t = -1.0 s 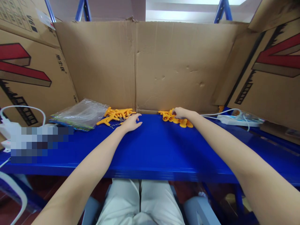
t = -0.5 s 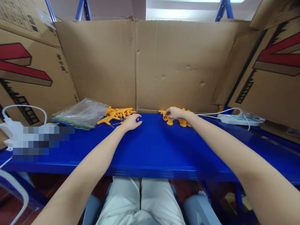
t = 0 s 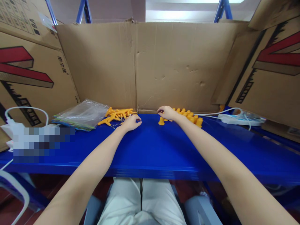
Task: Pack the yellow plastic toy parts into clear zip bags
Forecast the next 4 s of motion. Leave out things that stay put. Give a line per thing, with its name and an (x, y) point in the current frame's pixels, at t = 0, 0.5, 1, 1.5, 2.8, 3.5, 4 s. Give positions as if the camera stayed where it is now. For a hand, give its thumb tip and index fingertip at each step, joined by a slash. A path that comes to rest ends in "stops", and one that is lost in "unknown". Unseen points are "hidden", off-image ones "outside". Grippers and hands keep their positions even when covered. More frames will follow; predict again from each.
yellow T-handle with metal spiral: hidden hidden hidden (127, 118) (139, 122) (141, 115) (139, 118)
left hand: (141, 122)/(141, 121) (125, 116)/(127, 112) (128, 119)/(128, 116) (128, 120)/(129, 116) (140, 111)/(140, 116) (141, 117)/(142, 117) (139, 120)/(139, 118)
right hand: (159, 114)/(157, 113) (156, 124)/(155, 119) (155, 124)/(155, 121) (155, 124)/(155, 121) (155, 124)/(155, 122) (155, 124)/(155, 122) (162, 123)/(158, 120)

